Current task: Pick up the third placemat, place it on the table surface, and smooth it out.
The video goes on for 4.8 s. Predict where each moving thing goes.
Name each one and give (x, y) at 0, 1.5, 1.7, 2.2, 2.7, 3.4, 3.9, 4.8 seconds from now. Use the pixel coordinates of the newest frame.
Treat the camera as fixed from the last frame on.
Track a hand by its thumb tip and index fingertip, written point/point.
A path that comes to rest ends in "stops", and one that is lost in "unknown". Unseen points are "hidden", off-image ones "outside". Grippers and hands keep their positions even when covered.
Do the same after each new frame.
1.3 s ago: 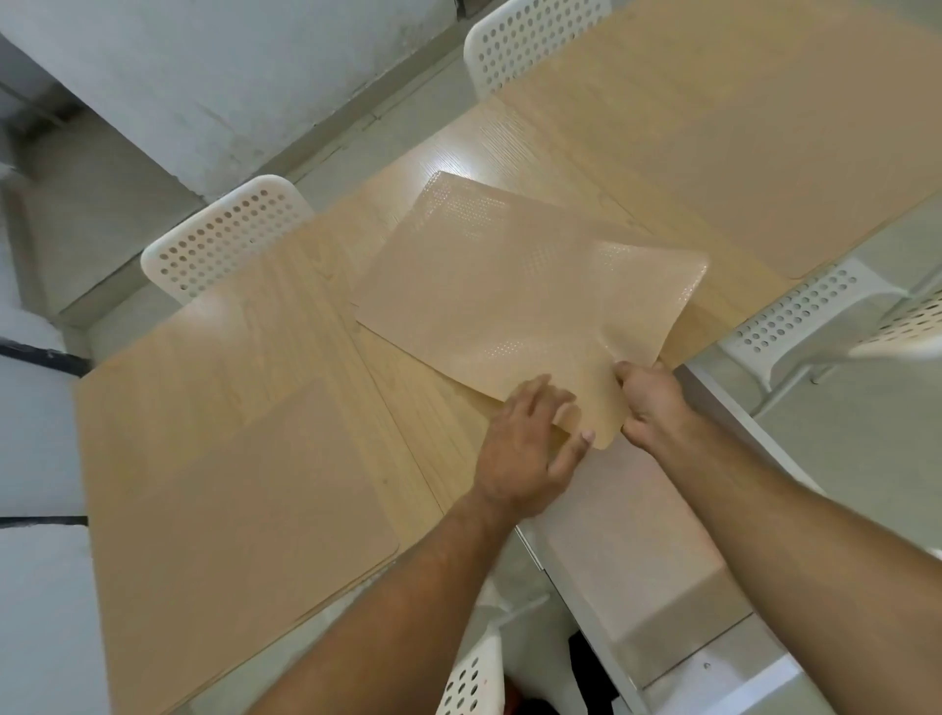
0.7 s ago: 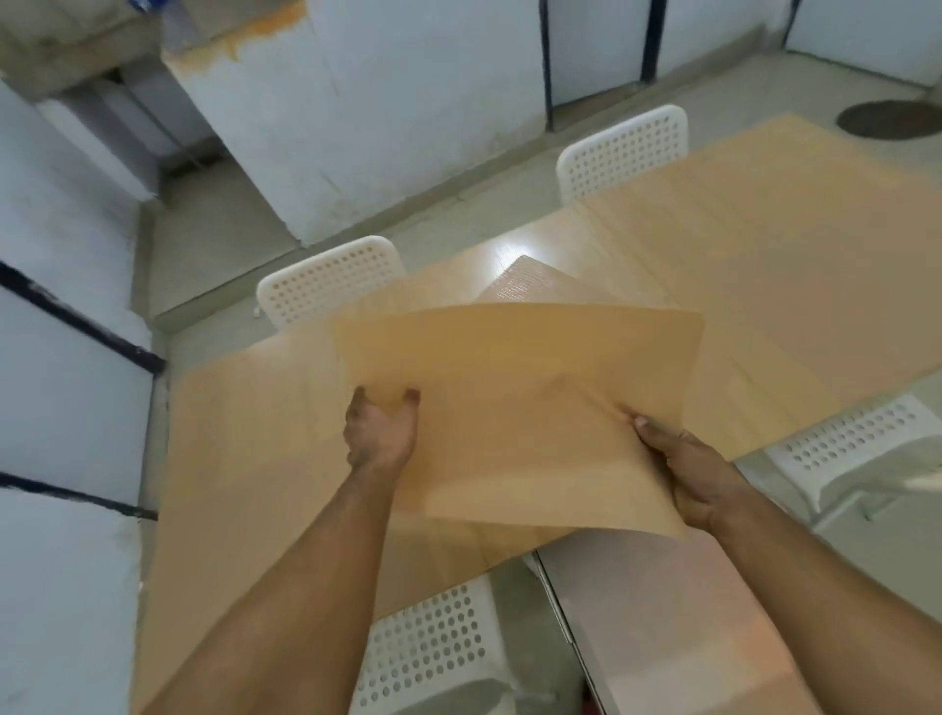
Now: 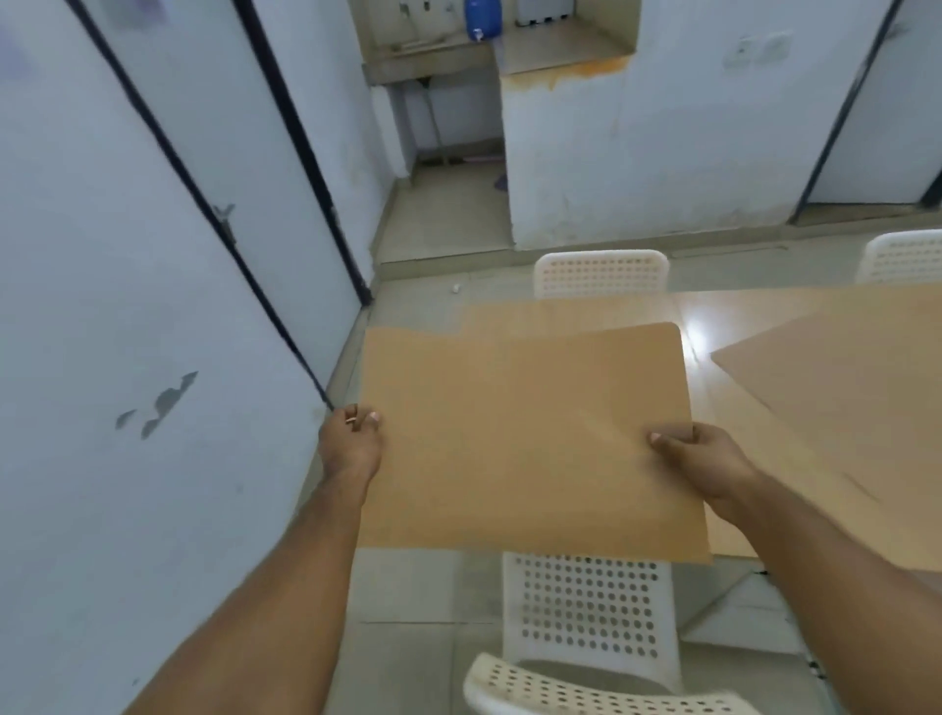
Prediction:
tan placemat: (527, 442) (393, 231) (429, 214) (536, 205) (585, 230) (546, 289) (548, 317) (549, 329)
left hand: (373, 413)/(369, 412) (328, 210)/(328, 210) (381, 190)/(383, 190) (512, 162)/(515, 162) (615, 180)/(621, 181) (649, 261)/(659, 269) (653, 311)/(662, 322) (588, 321)/(617, 345)
right hand: (649, 433)/(647, 435) (456, 228)/(459, 230) (484, 215)/(486, 215) (574, 234)/(576, 237) (573, 270)/(571, 276) (475, 312)/(478, 317) (478, 324)/(463, 339) (517, 322)/(498, 344)

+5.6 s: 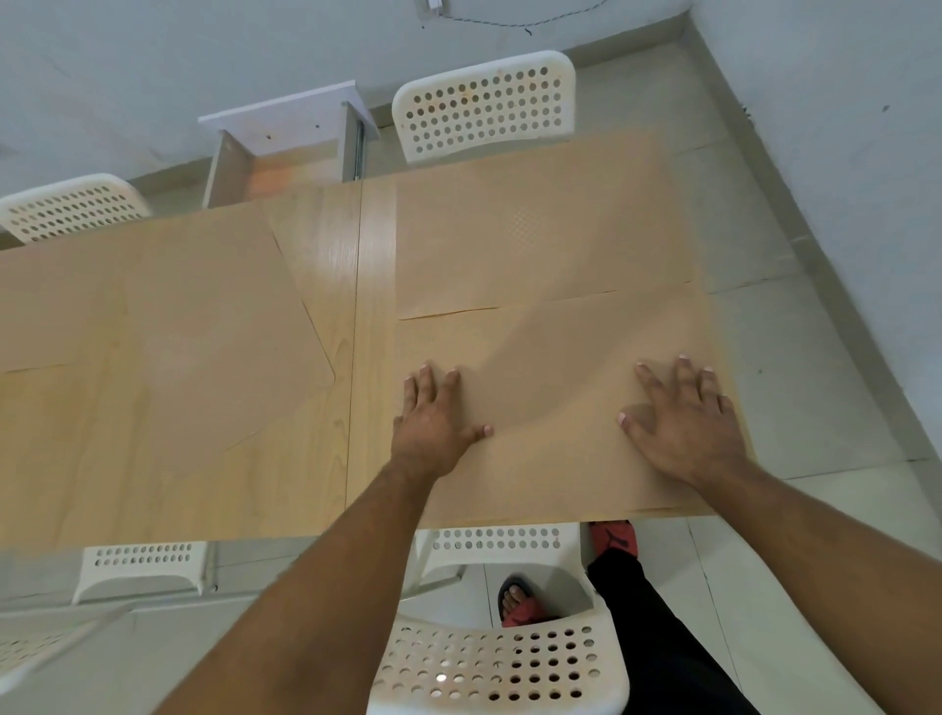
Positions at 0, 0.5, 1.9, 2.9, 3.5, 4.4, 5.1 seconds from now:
tan placemat: (559, 405) (560, 406) (540, 415) (563, 405) (580, 395) (578, 406) (556, 415)
left hand: (492, 426)/(451, 368) (497, 401)/(461, 362) (627, 368)/(611, 327) (516, 432)/(485, 390) (488, 426)/(466, 383) (488, 380)/(470, 338) (497, 377)/(474, 335)
right hand: (624, 413)/(646, 361) (633, 396)/(653, 353) (658, 407)/(667, 363) (633, 429)/(650, 383) (505, 393)/(514, 351) (501, 377)/(495, 341) (626, 347)/(640, 304)

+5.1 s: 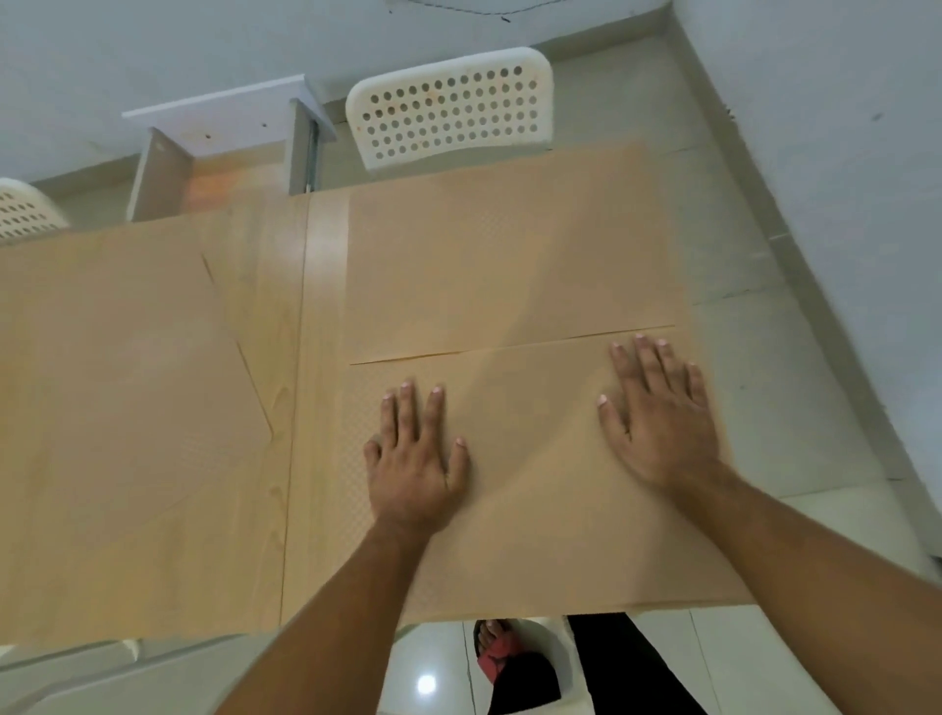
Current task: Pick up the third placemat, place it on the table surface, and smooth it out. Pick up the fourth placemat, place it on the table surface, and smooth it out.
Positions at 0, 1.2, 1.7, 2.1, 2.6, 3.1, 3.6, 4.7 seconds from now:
tan placemat: (530, 472) (498, 462) stops
tan placemat: (140, 391) (140, 391) (140, 391) (140, 391) (131, 378) (127, 376) (121, 364) (92, 391)
left hand: (460, 439)/(433, 387) outside outside outside (100, 529)/(111, 463) (103, 537)/(113, 465) (80, 517)/(107, 466) outside
right hand: (609, 403)/(623, 351) outside/(151, 659) (69, 660)/(117, 623) (130, 522)/(160, 524) (160, 512)/(164, 518) (157, 499)/(144, 504) (113, 468)/(139, 468) (64, 424)/(74, 402)

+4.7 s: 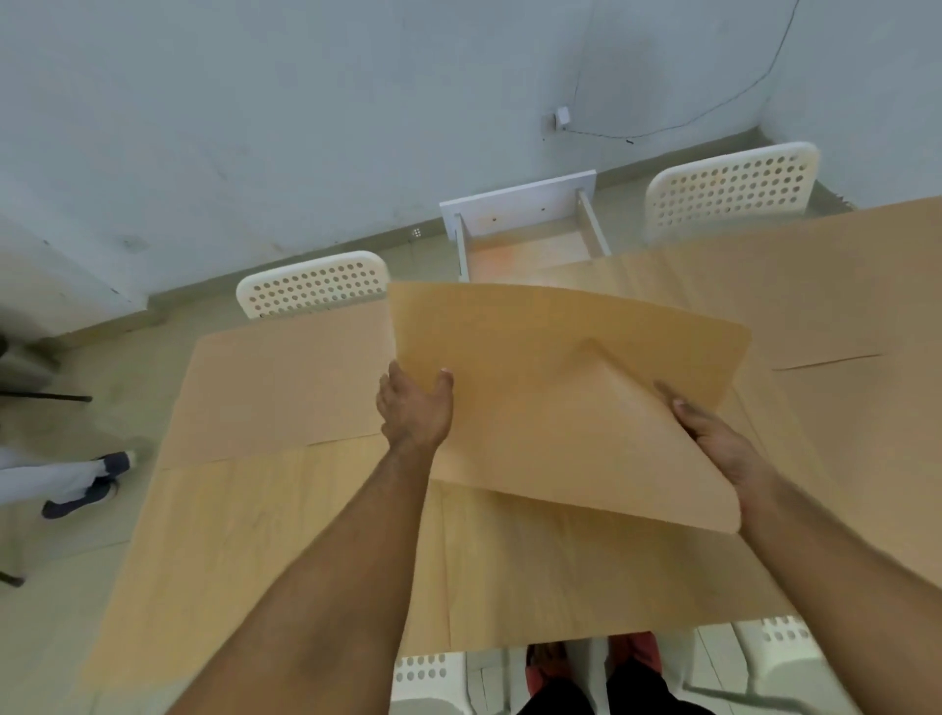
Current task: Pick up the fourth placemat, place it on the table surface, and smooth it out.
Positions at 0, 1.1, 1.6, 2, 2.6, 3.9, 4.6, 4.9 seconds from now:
tan placemat: (567, 398) (427, 546) (270, 646) (185, 671) (229, 577) (239, 558) (227, 559) (244, 554)
left hand: (443, 368)/(390, 365) (196, 575)/(199, 565) outside outside (59, 571)/(75, 558) (192, 592)/(172, 536) (190, 573)/(178, 524) (264, 537)/(265, 496)
right hand: (668, 401)/(654, 386) (551, 479)/(551, 468) (399, 547)/(410, 512) (317, 599)/(347, 557) (348, 527)/(379, 493) (267, 565)/(311, 504) (274, 547)/(316, 496) (301, 503)/(339, 463)

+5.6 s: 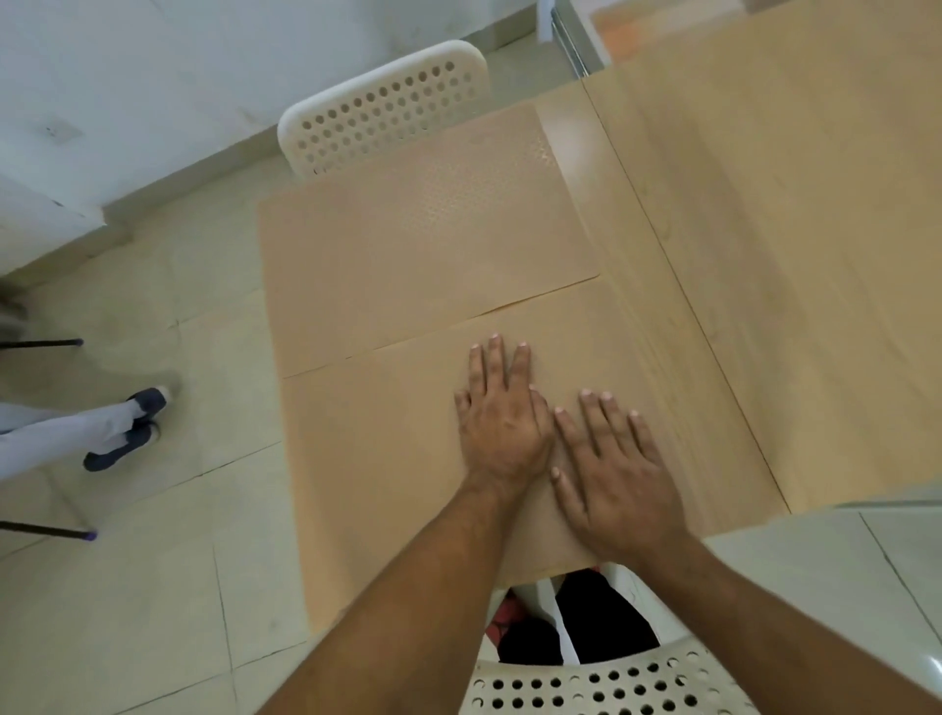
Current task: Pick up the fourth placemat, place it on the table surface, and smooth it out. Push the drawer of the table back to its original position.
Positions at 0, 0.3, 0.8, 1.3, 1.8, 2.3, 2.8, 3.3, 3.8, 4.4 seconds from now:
tan placemat: (471, 450) (485, 434) (512, 426) (540, 426) (519, 436) (508, 430) (511, 398) stops
left hand: (534, 389)/(521, 345) (510, 508)/(494, 452) (394, 505)/(360, 457) (367, 427)/(338, 386) (384, 427)/(366, 381) (400, 423)/(361, 376) (149, 476)/(124, 408) outside outside outside
right hand: (562, 468)/(571, 409) (568, 468)/(570, 407) (447, 478)/(449, 413) (387, 435)/(390, 383) (420, 401)/(424, 353) (530, 386)/(552, 323) (205, 455)/(223, 353) outside outside outside

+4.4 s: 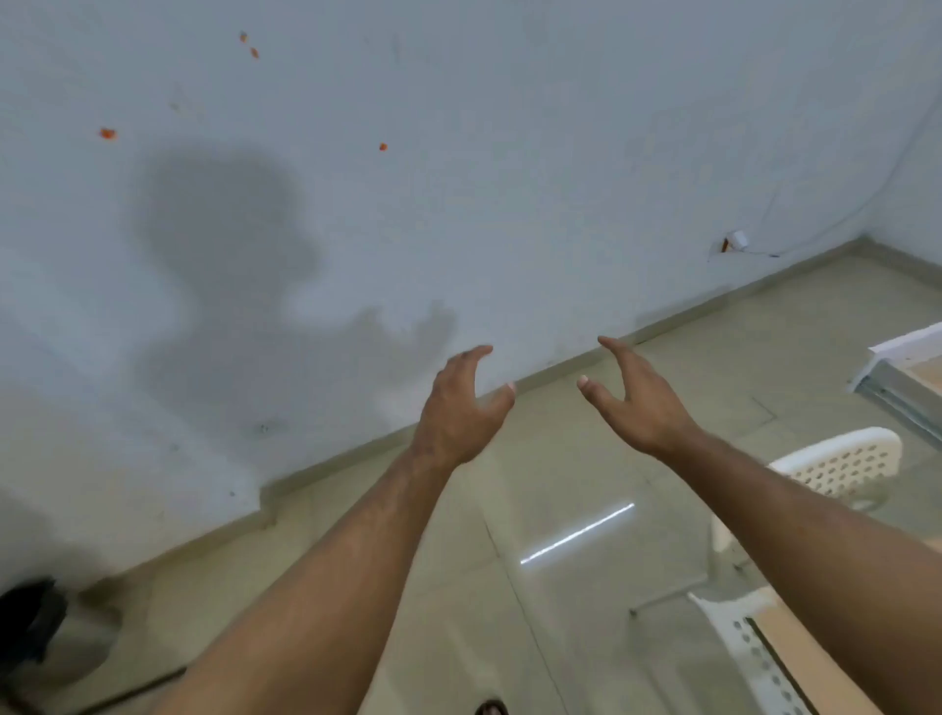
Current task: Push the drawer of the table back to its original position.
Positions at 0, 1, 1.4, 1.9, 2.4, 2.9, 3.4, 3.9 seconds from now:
white table drawer: (910, 376) (910, 376) (910, 376) (910, 376) outside outside outside outside
left hand: (510, 383)/(489, 344) (721, 186)/(723, 173) (833, 187)/(847, 183) outside outside outside outside outside
right hand: (585, 377)/(603, 334) (760, 197)/(787, 195) (851, 201)/(876, 214) (934, 273)/(919, 276) outside/(923, 330) outside outside outside

